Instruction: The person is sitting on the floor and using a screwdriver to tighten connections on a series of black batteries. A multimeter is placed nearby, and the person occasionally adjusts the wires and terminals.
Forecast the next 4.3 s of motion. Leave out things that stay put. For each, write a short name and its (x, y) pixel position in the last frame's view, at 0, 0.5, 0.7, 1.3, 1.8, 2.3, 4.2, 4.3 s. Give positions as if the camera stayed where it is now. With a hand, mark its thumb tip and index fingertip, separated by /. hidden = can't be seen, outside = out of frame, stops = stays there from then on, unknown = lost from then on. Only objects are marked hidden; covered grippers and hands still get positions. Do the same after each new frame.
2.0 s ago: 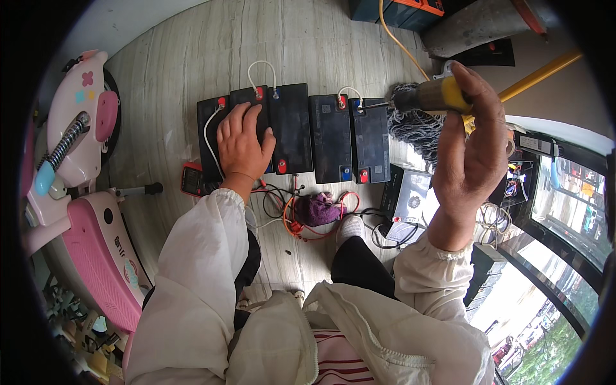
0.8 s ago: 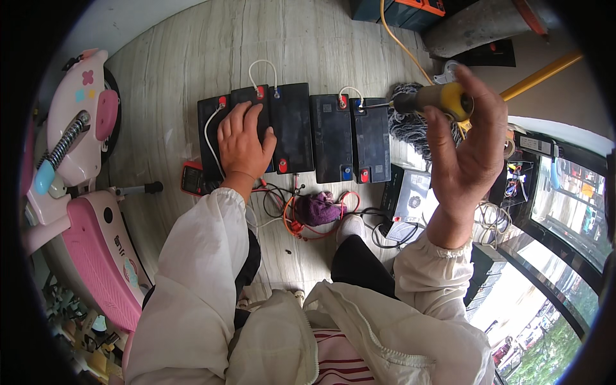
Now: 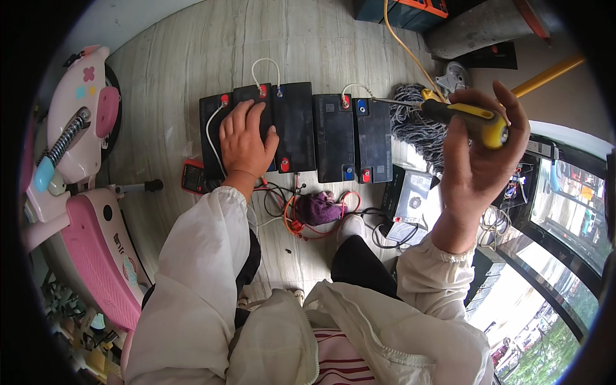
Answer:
yellow and black screwdriver: (447, 114) (459, 118) (452, 114) (447, 112) (440, 113) (438, 113) (420, 108) (419, 107)
right hand: (452, 118)/(497, 83) (484, 117)/(519, 100) (480, 112)/(511, 98) (471, 109)/(499, 98) (461, 107)/(488, 94) (457, 106)/(484, 92) (424, 98)/(432, 81) (423, 100)/(431, 81)

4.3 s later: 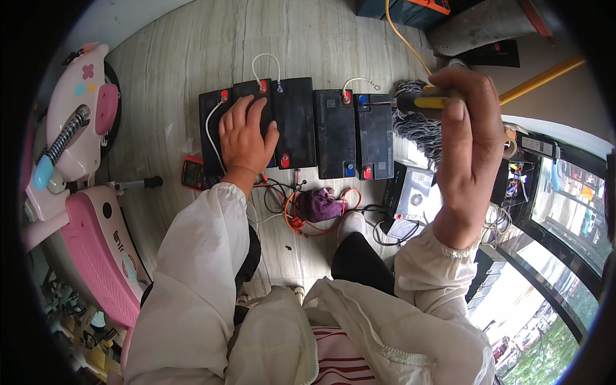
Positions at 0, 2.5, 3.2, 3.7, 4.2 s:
right hand: (426, 95)/(434, 76) (410, 94)/(436, 73) (435, 90)/(443, 68) (441, 93)/(438, 76) (433, 95)/(435, 76)

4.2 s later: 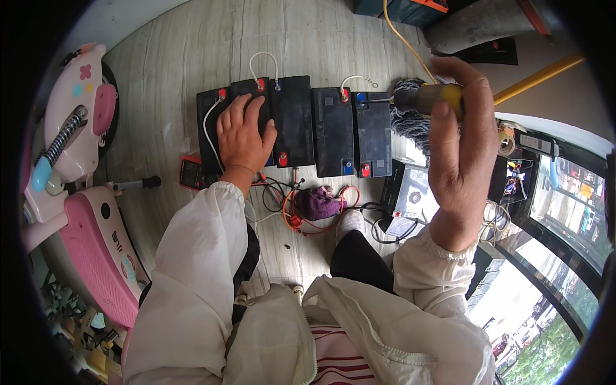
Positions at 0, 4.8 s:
right hand: (433, 92)/(434, 73) (416, 104)/(428, 75)

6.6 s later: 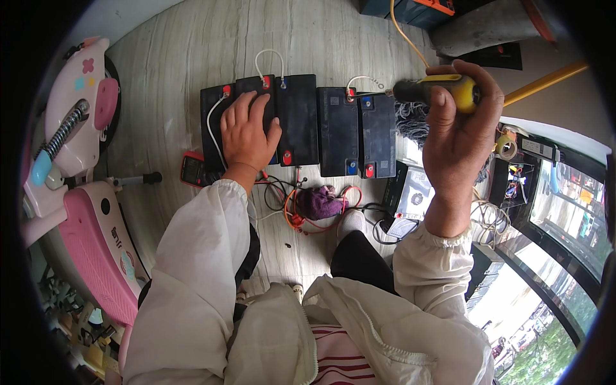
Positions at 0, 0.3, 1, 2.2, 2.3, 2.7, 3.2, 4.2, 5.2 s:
yellow and black screwdriver: (421, 91) (417, 94) (412, 89) (412, 83) (405, 92) (418, 88) (394, 90) (411, 86) (408, 80)
right hand: (425, 88)/(459, 64) (408, 95)/(449, 67) (418, 78)/(433, 63) (435, 48)/(428, 53) (427, 50)/(419, 59) (407, 63)/(415, 72) (342, 102)/(371, 86) (420, 95)/(443, 55) (424, 93)/(440, 53)

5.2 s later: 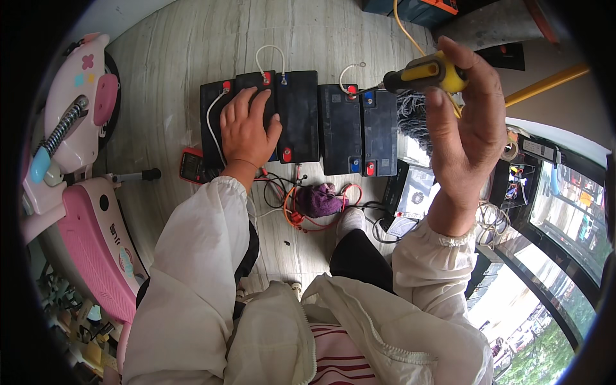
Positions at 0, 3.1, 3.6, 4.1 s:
right hand: (428, 91)/(444, 50) (450, 81)/(463, 44) (438, 78)/(444, 43) (439, 77)/(446, 45)

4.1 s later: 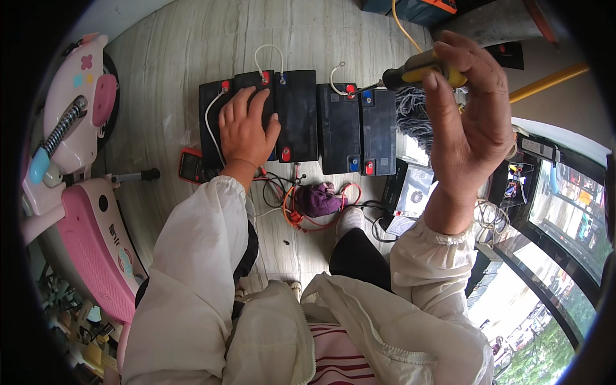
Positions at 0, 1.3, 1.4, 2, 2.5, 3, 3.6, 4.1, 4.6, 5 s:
right hand: (438, 76)/(445, 44) (437, 81)/(442, 46) (443, 81)/(444, 48) (440, 75)/(451, 43) (431, 83)/(440, 50) (448, 78)/(461, 42) (441, 81)/(458, 46) (435, 82)/(448, 46) (444, 81)/(450, 47) (434, 80)/(445, 47)

